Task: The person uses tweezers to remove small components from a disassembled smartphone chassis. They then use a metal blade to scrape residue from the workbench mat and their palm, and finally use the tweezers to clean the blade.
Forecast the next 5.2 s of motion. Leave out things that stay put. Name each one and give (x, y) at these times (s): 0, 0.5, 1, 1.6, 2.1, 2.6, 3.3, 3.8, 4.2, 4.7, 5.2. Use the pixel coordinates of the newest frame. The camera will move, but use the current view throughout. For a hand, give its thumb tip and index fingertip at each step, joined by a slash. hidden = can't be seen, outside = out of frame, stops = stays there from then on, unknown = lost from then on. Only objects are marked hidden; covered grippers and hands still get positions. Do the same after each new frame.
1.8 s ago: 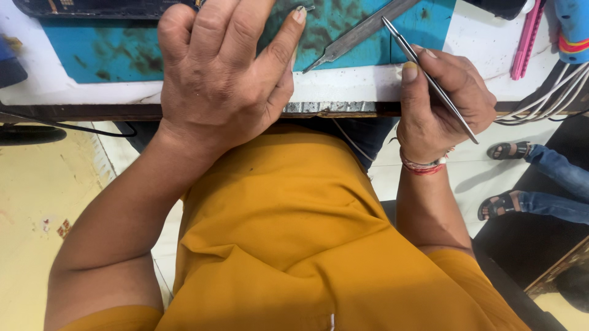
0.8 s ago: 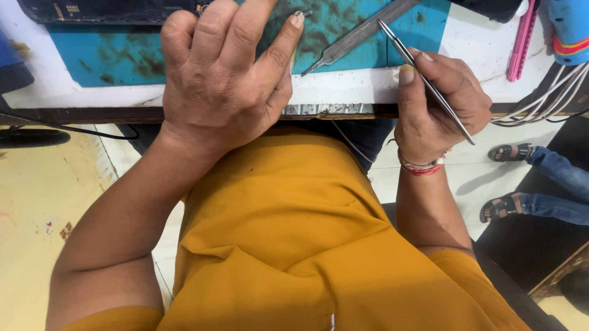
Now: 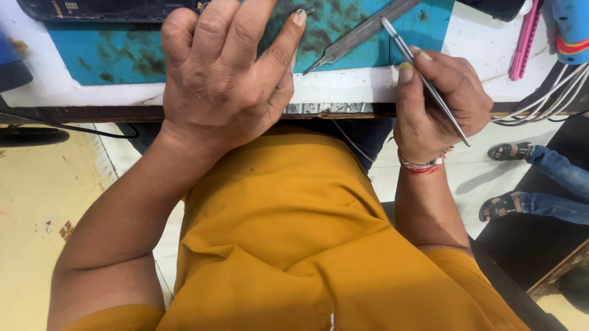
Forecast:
silver metal tweezers: (426, 82) (423, 84) (425, 82) (424, 83) (423, 82) (433, 86) (400, 80) (415, 66) (410, 64) (427, 56) (411, 66)
right hand: (408, 64)/(417, 58) (408, 63)/(417, 58) (410, 64)/(420, 59) (408, 63)/(417, 57) (408, 63)/(417, 58) (429, 70)/(435, 63) (390, 59)/(386, 36) (401, 44)/(400, 24) (402, 47)/(401, 29) (416, 41)/(410, 20) (400, 52)/(396, 27)

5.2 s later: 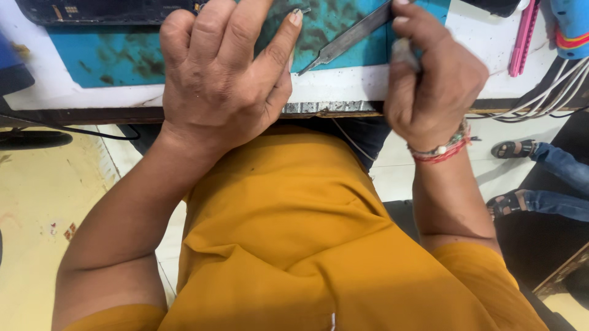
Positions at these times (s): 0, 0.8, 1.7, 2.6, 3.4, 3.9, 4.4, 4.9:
silver metal tweezers: (412, 61) (367, 113) (367, 116) (411, 99) (402, 105) (403, 106) (403, 104) (452, 73)
flat metal scalpel: (359, 31) (362, 36) (360, 40) stops
right hand: (401, 47)/(397, 22) (364, 81)/(357, 65) (365, 89)/(355, 75) (388, 92)/(403, 72) (378, 86)/(387, 77) (378, 86)/(387, 77) (379, 84)/(387, 76) (431, 51)/(445, 37)

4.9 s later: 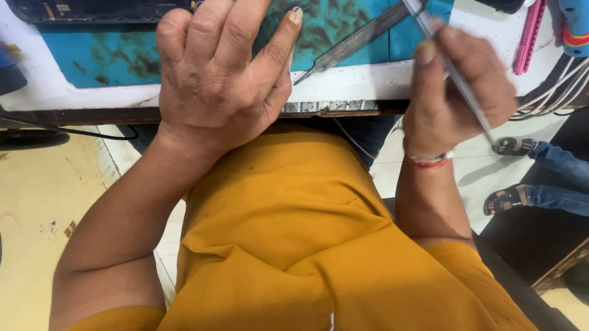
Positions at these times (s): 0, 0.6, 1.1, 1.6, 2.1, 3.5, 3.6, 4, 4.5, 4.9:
silver metal tweezers: (451, 70) (504, 30) (501, 27) (502, 25) (502, 25) (358, 76) stops
right hand: (430, 47)/(444, 32) outside outside outside outside (333, 55)/(338, 45) stops

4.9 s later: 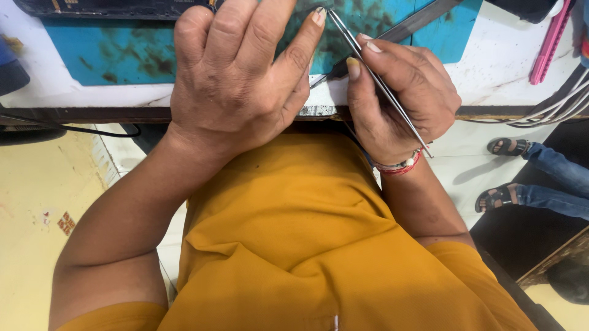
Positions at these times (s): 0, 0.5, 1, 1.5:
silver metal tweezers: (380, 84) (379, 83) (415, 66) (390, 31)
right hand: (355, 59)/(365, 49) (356, 59)/(367, 51) (375, 23)/(398, 2) (346, 2)/outside

